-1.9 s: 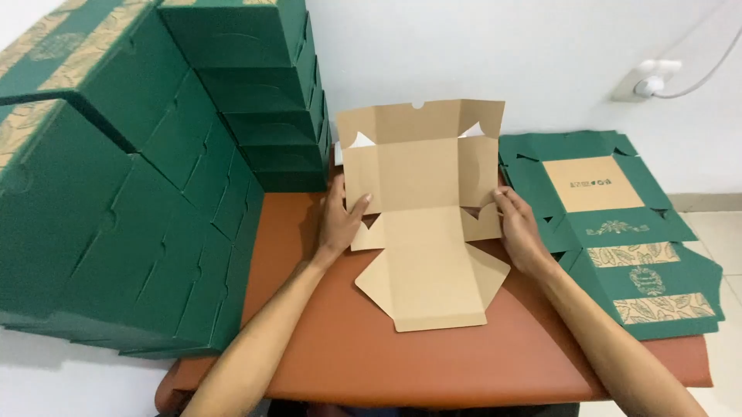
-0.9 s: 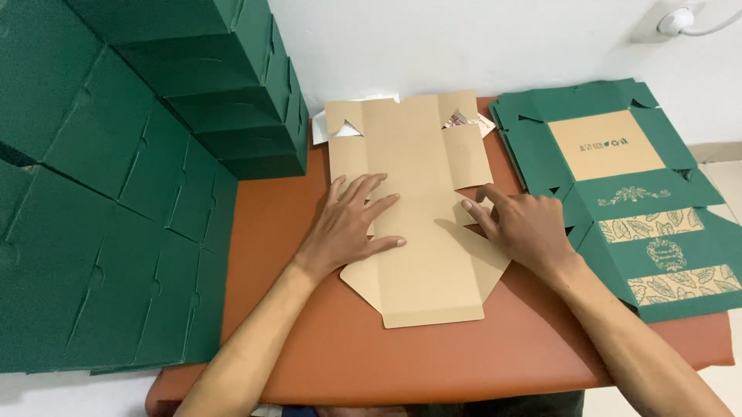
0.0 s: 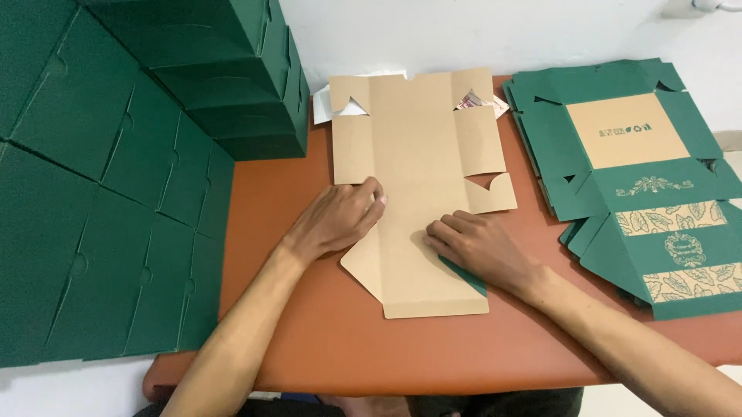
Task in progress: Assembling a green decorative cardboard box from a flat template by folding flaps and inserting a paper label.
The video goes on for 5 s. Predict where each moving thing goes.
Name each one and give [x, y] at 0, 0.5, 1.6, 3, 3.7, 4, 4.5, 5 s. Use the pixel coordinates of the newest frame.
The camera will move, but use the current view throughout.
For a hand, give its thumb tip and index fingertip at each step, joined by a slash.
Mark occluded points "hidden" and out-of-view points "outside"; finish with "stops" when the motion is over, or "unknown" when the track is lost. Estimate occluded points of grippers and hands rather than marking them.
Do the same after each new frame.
left hand: [385, 199]/[375, 203] [389, 205]/[377, 208] [384, 256]/[388, 214] [409, 292]/[398, 281] [419, 301]/[400, 279] [421, 308]/[406, 279] [415, 238]/[414, 219] [404, 223]/[409, 214]
right hand: [428, 237]/[439, 237] [463, 273]/[450, 257] [421, 270]/[406, 257] [439, 293]/[485, 278] [448, 293]/[492, 268] [438, 301]/[480, 268] [479, 188]/[501, 162] [469, 193]/[466, 170]

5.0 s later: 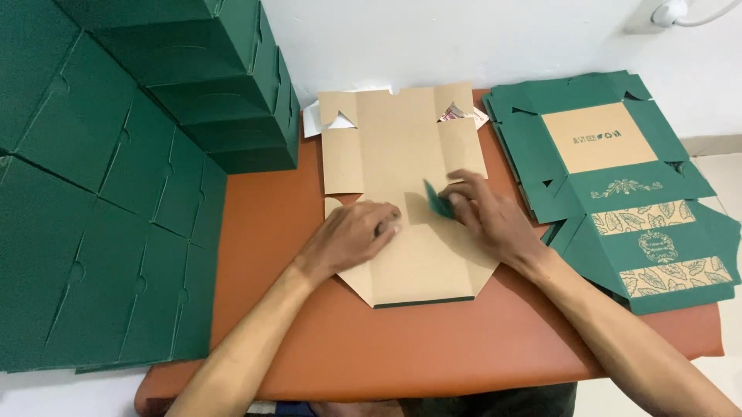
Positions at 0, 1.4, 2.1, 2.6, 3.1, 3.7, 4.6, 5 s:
green and brown cardboard box template: [407, 199] [405, 198] [404, 197] [405, 198] [406, 198] [407, 178] [414, 183] [412, 196]
left hand: [392, 230]/[396, 221] [365, 209]/[368, 201] [359, 217]/[358, 211] [388, 204]/[399, 179] [374, 212]/[354, 219] [390, 233]/[394, 226] [388, 206]/[360, 140] [385, 216]/[367, 167]
right hand: [453, 199]/[449, 177] [430, 226]/[410, 221] [429, 229]/[409, 224] [425, 229]/[412, 209] [458, 199]/[470, 205] [490, 254]/[459, 221] [477, 174]/[481, 150] [448, 197]/[462, 178]

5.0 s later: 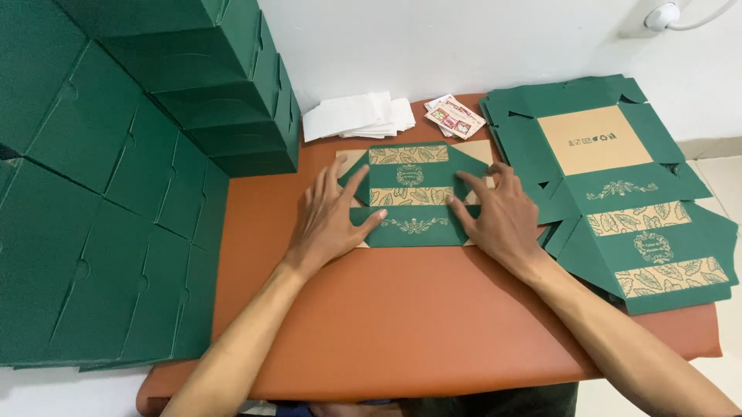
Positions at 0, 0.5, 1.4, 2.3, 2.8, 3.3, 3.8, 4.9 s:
green and brown cardboard box template: [412, 197] [411, 198] [412, 213] [411, 200] [412, 219] [412, 221] [411, 221] [428, 281]
left hand: [385, 216]/[367, 168] [395, 233]/[401, 194] [395, 231]/[389, 181] [379, 207]/[376, 153] [381, 234]/[373, 239] [417, 253]/[411, 200] [417, 254]/[417, 212] [409, 307]/[429, 290]
right hand: [447, 198]/[461, 180] [423, 217]/[420, 186] [434, 211]/[421, 201] [444, 196]/[463, 142] [473, 231]/[453, 232] [411, 244]/[411, 200] [412, 234]/[410, 197] [423, 227]/[415, 215]

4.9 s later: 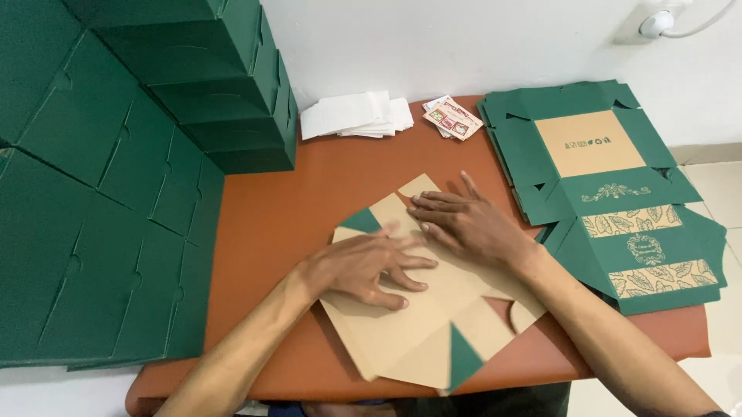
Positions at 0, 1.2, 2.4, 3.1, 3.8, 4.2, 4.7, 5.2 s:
green and brown cardboard box template: [427, 281] [404, 238] [403, 217] [398, 230] [399, 234] [397, 237] [400, 227] [399, 220]
left hand: [408, 308]/[428, 290] [380, 203]/[397, 188] [398, 252]/[401, 227] [390, 242]/[395, 231] [387, 238]/[389, 240] [382, 241]/[387, 246] [388, 238]/[386, 244] [385, 224]/[371, 231]
right hand: [422, 227]/[413, 215] [449, 196]/[451, 179] [443, 245]/[424, 230] [415, 283]/[413, 275] [443, 295]/[424, 283] [450, 290]/[428, 279] [439, 279]/[430, 276] [425, 299]/[422, 285]

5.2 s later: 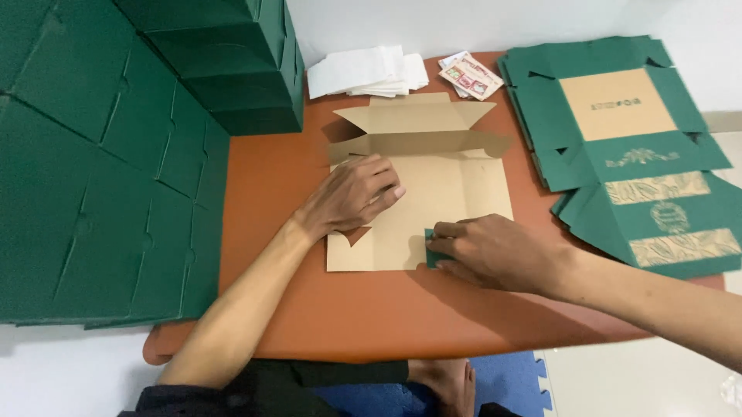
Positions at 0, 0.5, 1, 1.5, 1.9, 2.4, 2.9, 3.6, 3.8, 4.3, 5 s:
left hand: [404, 189]/[388, 196] [402, 187]/[374, 201] [405, 191]/[374, 210] [402, 189]/[369, 208] [397, 189]/[367, 207] [392, 188]/[364, 213] [394, 183]/[366, 208] [391, 181]/[357, 201] [393, 183]/[357, 196] stops
right hand: [442, 267]/[438, 252] [439, 252]/[445, 253] [420, 178]/[434, 174] [375, 147]/[382, 138] [424, 227]/[431, 210] [493, 250]/[491, 223] [625, 388]/[554, 386] [572, 352]/[565, 344] [560, 348]/[557, 334] [575, 345]/[578, 335] outside

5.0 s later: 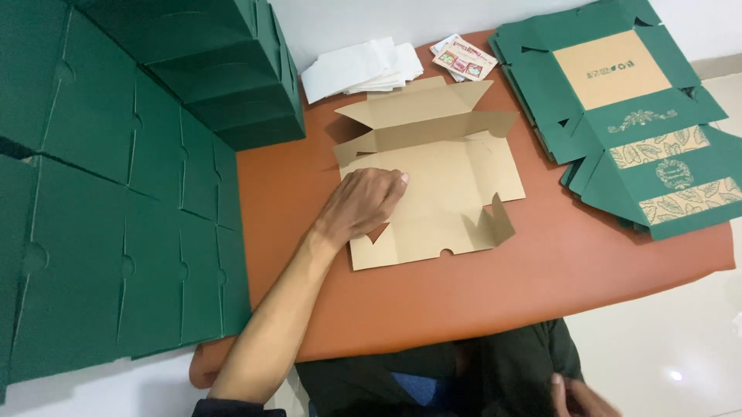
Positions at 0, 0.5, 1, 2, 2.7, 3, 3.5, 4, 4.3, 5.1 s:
left hand: [403, 176]/[376, 193] [405, 177]/[378, 192] [390, 180]/[374, 205] [399, 178]/[380, 204] [390, 264]/[355, 241] [416, 275]/[403, 251] [424, 277]/[415, 251] [425, 277]/[420, 250] [426, 278]/[419, 253] [434, 282]/[425, 250]
right hand: [557, 378]/[552, 379] [554, 385]/[552, 395] [557, 389]/[559, 388] [464, 259]/[454, 233] [470, 265]/[458, 242] [470, 267]/[459, 240] [470, 266]/[459, 240] [471, 265]/[460, 242] [472, 267]/[461, 243] [468, 274]/[461, 244]

